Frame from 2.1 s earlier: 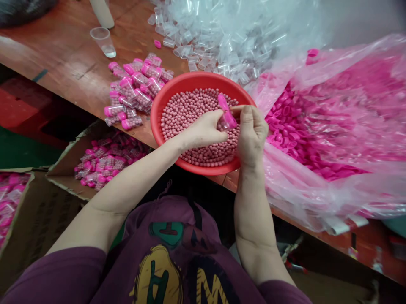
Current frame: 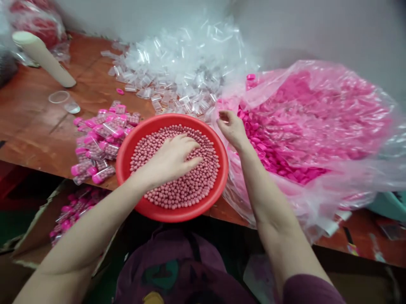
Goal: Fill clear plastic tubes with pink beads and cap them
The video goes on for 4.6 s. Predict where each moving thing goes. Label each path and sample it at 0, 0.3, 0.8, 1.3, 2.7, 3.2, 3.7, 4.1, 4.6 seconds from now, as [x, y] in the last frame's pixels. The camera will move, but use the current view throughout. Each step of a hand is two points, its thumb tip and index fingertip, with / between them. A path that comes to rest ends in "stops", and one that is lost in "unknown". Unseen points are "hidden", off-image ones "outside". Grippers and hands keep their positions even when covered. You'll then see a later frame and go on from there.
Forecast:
handful of empty clear tubes: hidden hidden [189, 100] [178, 120] [182, 180] stops
clear tube with pink beads: hidden hidden hidden hidden hidden [190, 145] [179, 150] [179, 153] [174, 150]
left hand: [196, 150]/[196, 148] [168, 113]/[163, 98] [186, 113]/[185, 90] [177, 134]/[185, 109] [163, 139]/[169, 139] [190, 152]/[192, 150] [181, 155]/[185, 146] [179, 147]/[183, 146] [178, 156]/[180, 147]
right hand: [214, 122]/[215, 112] [200, 128]/[200, 103] [181, 112]/[186, 96] [170, 137]/[170, 116] [204, 130]/[206, 120] [239, 145]/[238, 140] [242, 139]/[245, 133] [185, 134]/[185, 132] [182, 138]/[178, 130]

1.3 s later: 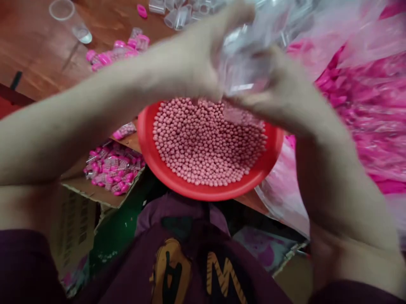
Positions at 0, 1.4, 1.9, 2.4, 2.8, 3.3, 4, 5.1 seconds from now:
handful of empty clear tubes: [244, 63] [216, 159] stops
clear tube with pink beads: hidden hidden [233, 114] [227, 120] [223, 124] [218, 119] stops
pink flip-top cap: hidden hidden hidden hidden [227, 94] [223, 97] [226, 92] [214, 98]
left hand: [228, 94]/[253, 44] [198, 98]/[205, 101] [230, 123]/[233, 121] [230, 128]/[238, 115] [227, 114]/[233, 115] [222, 129]/[229, 115] [216, 126]/[230, 110] [225, 119]/[223, 120]
right hand: [215, 96]/[223, 58] [270, 91]/[273, 76] [298, 124]/[296, 117] [311, 116]/[327, 108] [254, 94]/[244, 90] [241, 100]/[233, 86] [242, 98]/[234, 93] [226, 105]/[220, 98]

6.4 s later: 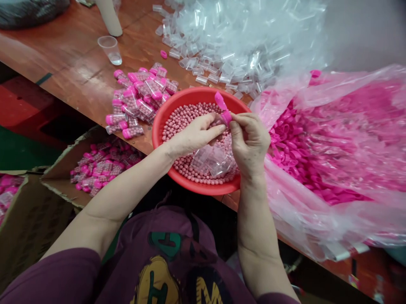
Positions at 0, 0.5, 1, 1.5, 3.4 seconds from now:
clear tube with pink beads: [219, 122] [216, 128] [210, 130] [220, 134] hidden
pink flip-top cap: [225, 111] [222, 115] [213, 120] [232, 118] hidden
left hand: [226, 126]/[226, 127] [224, 130]/[221, 134] [218, 132]/[217, 137] [241, 123]/[227, 133] [189, 144]/[196, 146]
right hand: [231, 122]/[226, 118] [226, 124]/[219, 116] [221, 130]/[211, 124] [230, 130]/[232, 102] [201, 139]/[201, 142]

